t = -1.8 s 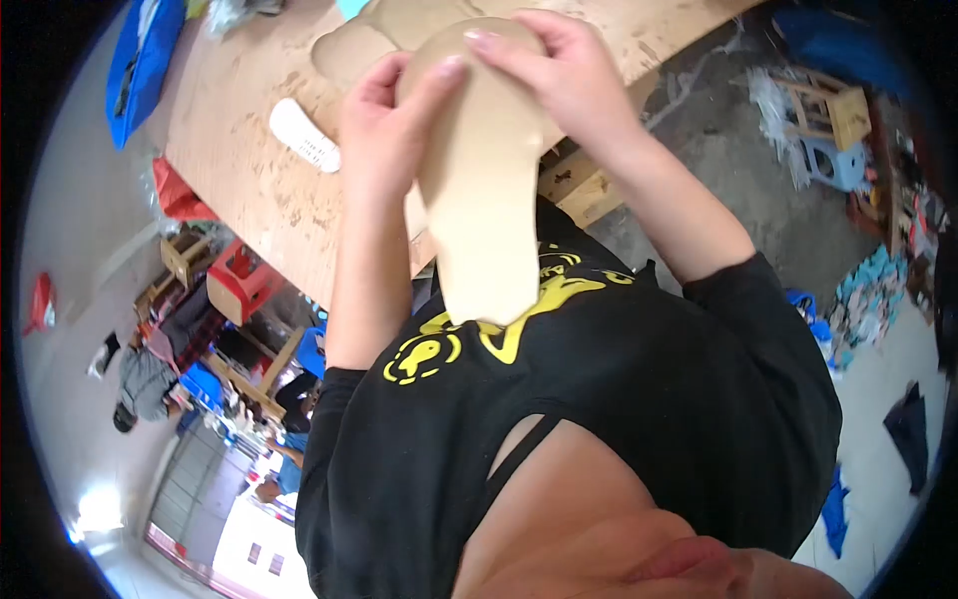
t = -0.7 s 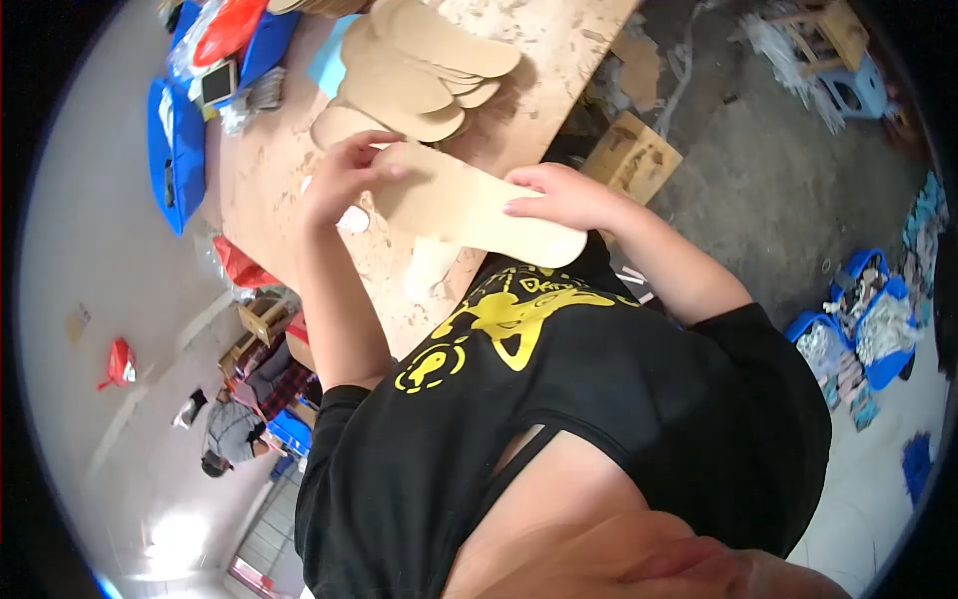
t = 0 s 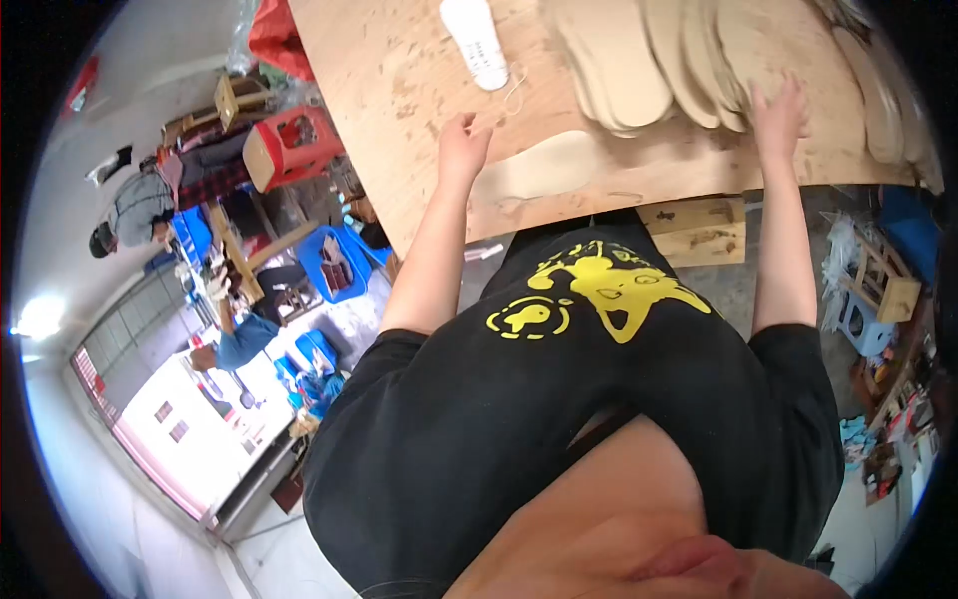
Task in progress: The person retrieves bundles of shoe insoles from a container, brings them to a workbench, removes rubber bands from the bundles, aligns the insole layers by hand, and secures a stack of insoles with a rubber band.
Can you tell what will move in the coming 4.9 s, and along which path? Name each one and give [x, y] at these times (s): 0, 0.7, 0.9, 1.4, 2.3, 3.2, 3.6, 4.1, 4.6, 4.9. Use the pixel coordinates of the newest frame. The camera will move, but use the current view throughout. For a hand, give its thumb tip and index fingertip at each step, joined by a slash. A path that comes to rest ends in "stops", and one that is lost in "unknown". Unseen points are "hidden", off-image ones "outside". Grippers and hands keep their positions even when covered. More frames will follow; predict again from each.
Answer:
white printed insole board: [474, 39] [517, 113] [530, 184] [532, 187] [529, 184] [537, 177] [541, 177] [540, 172] [549, 168] [529, 167]
left hand: [490, 129]/[470, 116] [467, 144]/[476, 126] [478, 196]/[482, 184] [468, 188]/[464, 173] [465, 187]/[464, 174] [492, 198]/[486, 167] [493, 199]/[489, 170] [499, 186]/[487, 162] [516, 178]/[509, 157] [585, 315]/[591, 300]
right hand: [751, 78]/[779, 71] [498, 150]/[507, 141] [501, 201]/[507, 192] [512, 191]/[520, 177] [505, 188]/[509, 177] [560, 161]/[568, 171] [562, 160]/[580, 177] [520, 185]/[526, 167] [618, 265]/[623, 263] [646, 358]/[639, 353]

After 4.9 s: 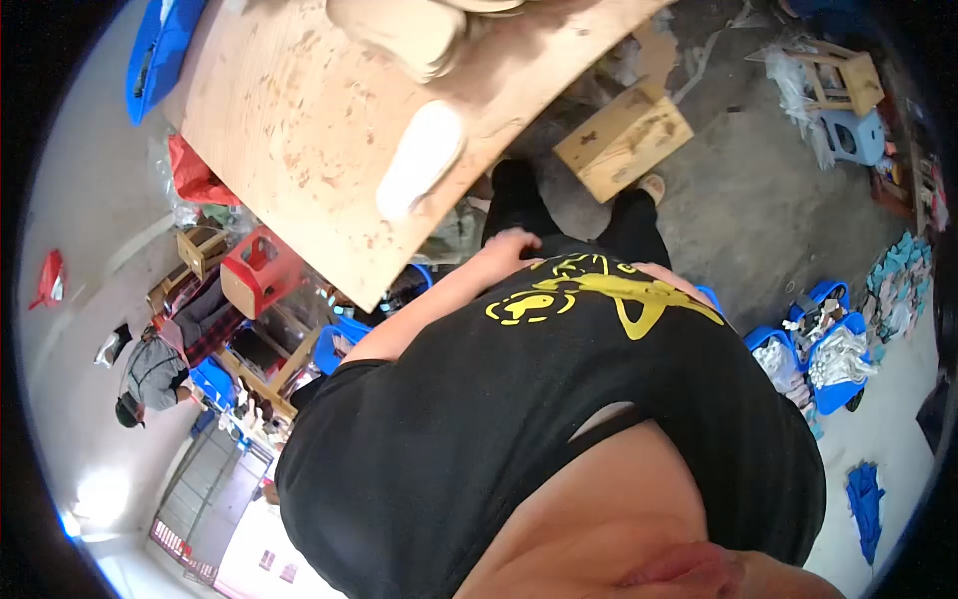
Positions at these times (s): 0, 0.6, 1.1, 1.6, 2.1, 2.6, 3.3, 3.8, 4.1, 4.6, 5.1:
left hand: [536, 261]/[535, 244] [680, 302]/[674, 291] [693, 288]/[684, 273] [673, 275]/[665, 258] [650, 286]/[643, 265] [606, 310]/[603, 289] [594, 343]/[592, 319] [596, 350]/[592, 328] [598, 351]/[591, 333] [586, 352]/[562, 343] [527, 236]/[523, 235]
right hand: [631, 271]/[621, 272] [780, 280]/[763, 275] [797, 291]/[779, 276] [792, 293]/[776, 277] [779, 301]/[764, 285] [747, 302]/[731, 288] [723, 323]/[708, 308] [719, 331]/[705, 317] [717, 337]/[704, 324] [723, 329]/[708, 322] [740, 277]/[740, 285]

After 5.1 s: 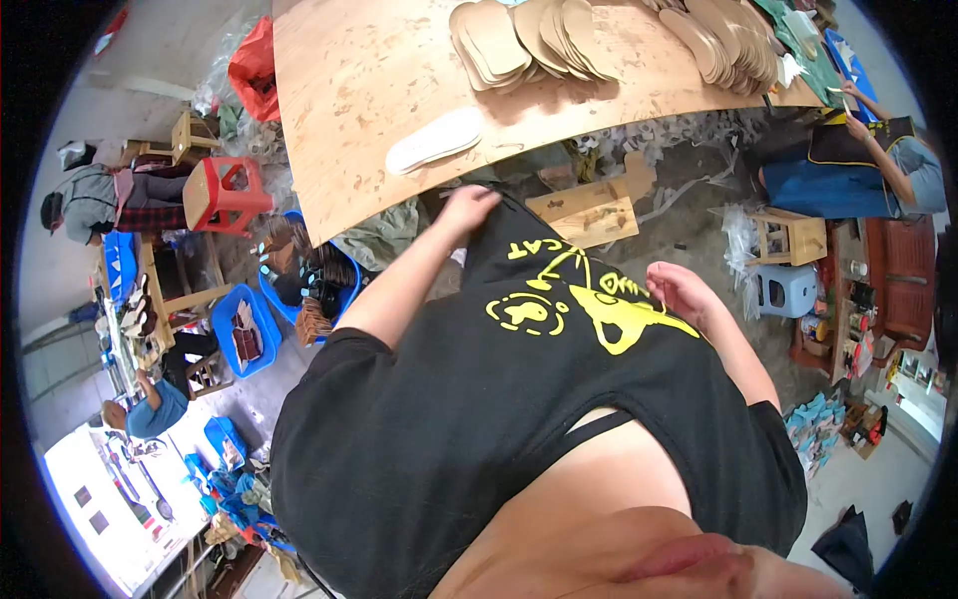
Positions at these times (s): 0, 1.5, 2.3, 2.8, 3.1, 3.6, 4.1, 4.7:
tan insole cover: [434, 139] [448, 141] [615, 56] [617, 58] [645, 38] [578, 47] hidden hidden
thick stack of tan insoles: [569, 39] [569, 39] [569, 39] [569, 39] [569, 39] [585, 30] [592, 29] [584, 40]
left hand: [501, 197]/[495, 202] [419, 147]/[414, 133] [620, 58]/[610, 54] [622, 57]/[614, 58] [631, 65]/[614, 53] [568, 33]/[547, 25] [577, 30]/[575, 39] [579, 26]/[550, 30]
right hand: [654, 268]/[653, 278] [628, 193]/[631, 197] [630, 33]/[625, 33] [626, 43]/[623, 46] [649, 33]/[642, 39] [579, 34]/[589, 42] [589, 26]/[587, 36] [578, 31]/[577, 42]

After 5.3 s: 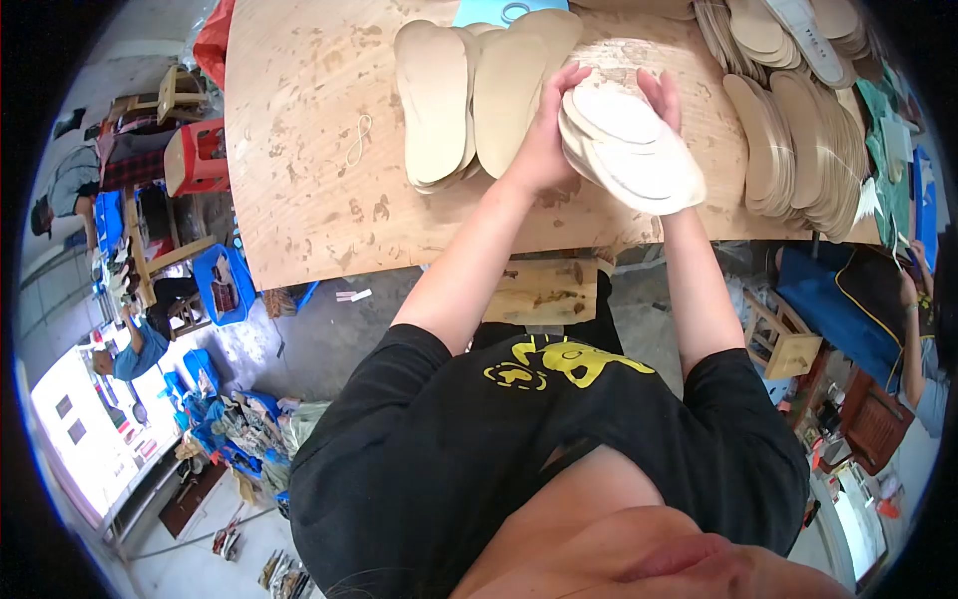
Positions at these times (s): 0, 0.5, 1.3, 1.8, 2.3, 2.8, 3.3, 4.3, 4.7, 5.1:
thick stack of tan insoles: [626, 142] [622, 127] [640, 119] [594, 100] [549, 78] [591, 97] [585, 160] [623, 153] [563, 126] [519, 106]
small stack of tan insoles: [436, 105] [436, 105] [436, 105] [436, 105] [436, 105] [436, 105] [436, 105] [436, 105] [448, 103] [431, 81]
left hand: [615, 151]/[575, 67] [613, 163]/[584, 64] [618, 126]/[619, 78] [501, 87]/[474, 65] [516, 50]/[501, 48] [592, 111]/[560, 65] [592, 164]/[559, 86] [570, 162]/[557, 88] [436, 101]/[418, 108] [460, 101]/[421, 80]
right hand: [618, 126]/[668, 75] [612, 133]/[663, 69] [636, 92]/[628, 76] [599, 93]/[585, 91] [556, 75]/[545, 74] [591, 109]/[607, 85] [595, 151]/[614, 104] [649, 119]/[627, 95] [574, 117]/[553, 112] [547, 86]/[513, 95]

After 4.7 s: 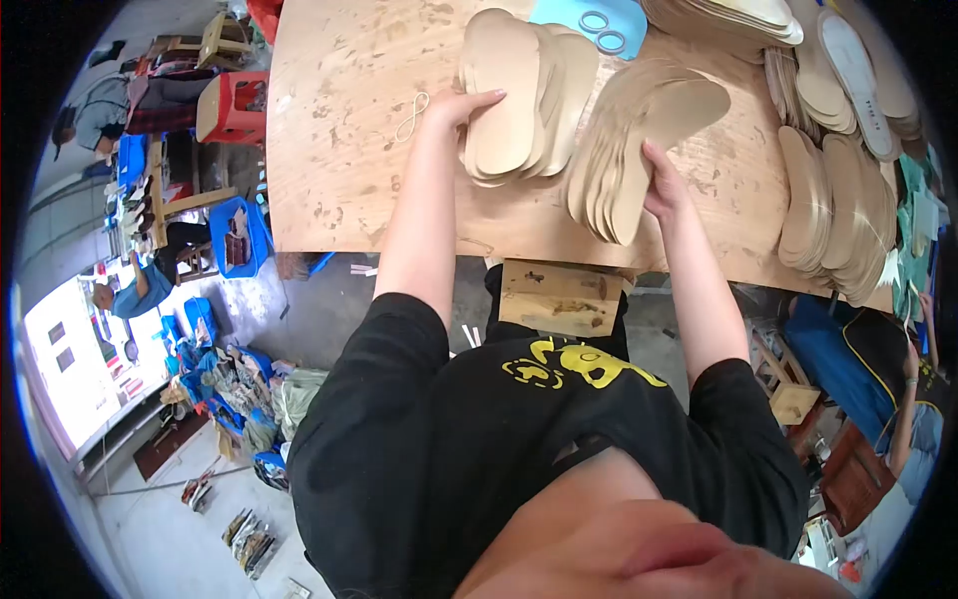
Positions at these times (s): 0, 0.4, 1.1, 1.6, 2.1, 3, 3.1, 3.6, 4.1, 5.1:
thick stack of tan insoles: [633, 147] [598, 119] [673, 128] [659, 187] [666, 174] [678, 147] [672, 153] [686, 162] [676, 163] [676, 163]
small stack of tan insoles: [516, 97] [506, 72] [527, 98] [527, 98] [527, 98] [527, 98] [527, 98] [527, 98] [525, 94] [545, 138]
left hand: [508, 93]/[483, 97] [535, 99]/[498, 69] [619, 125]/[609, 83] [600, 53]/[656, 95] [625, 66]/[661, 92] [664, 149]/[642, 130] [657, 162]/[622, 128] [679, 168]/[631, 135] [526, 110]/[483, 97] [579, 139]/[531, 78]
right hand: [644, 140]/[621, 129] [626, 105]/[587, 105] [658, 177]/[655, 141] [679, 160]/[682, 130] [691, 144]/[686, 117] [678, 140]/[670, 147] [670, 147]/[672, 152] [680, 169]/[669, 169] [546, 162]/[586, 126] [729, 150]/[739, 138]

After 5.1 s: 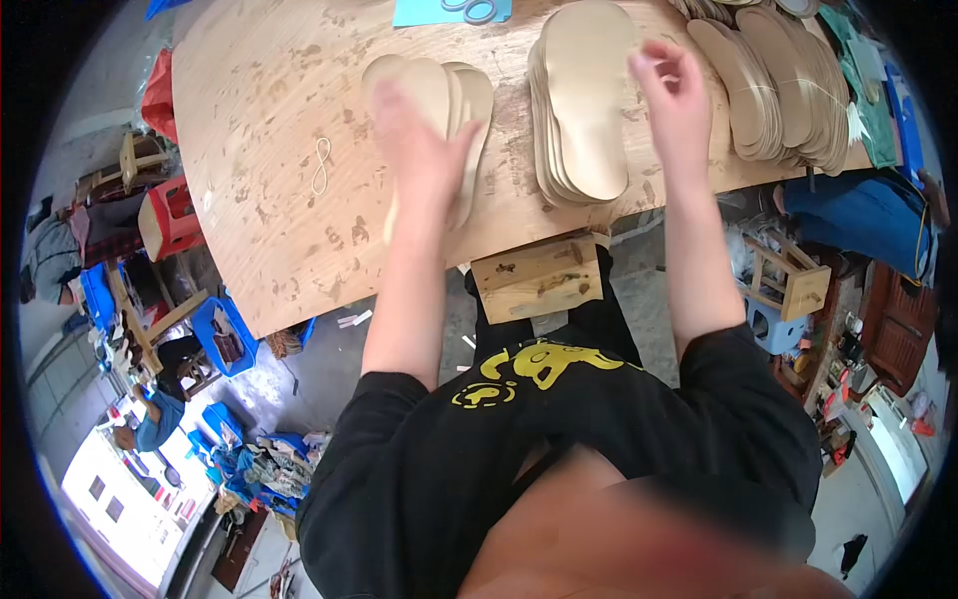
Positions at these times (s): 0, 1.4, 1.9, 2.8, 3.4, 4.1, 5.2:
thick stack of tan insoles: [584, 102] [600, 97] [601, 99] [591, 97] [570, 106] [563, 115] [563, 115]
small stack of tan insoles: [437, 135] [442, 132] [442, 132] [442, 132] [425, 147] [414, 152] [453, 211]
left hand: [473, 121]/[399, 82] [608, 90]/[601, 47] [611, 92]/[599, 58] [609, 93]/[599, 34] [421, 131]/[408, 129] [417, 168]/[399, 144] [408, 180]/[378, 144]
right hand: [630, 62]/[637, 46] [624, 59]/[625, 52] [625, 31]/[626, 33] [726, 130]/[724, 141] [553, 74]/[563, 22] [417, 139]/[427, 124] [428, 160]/[421, 122]

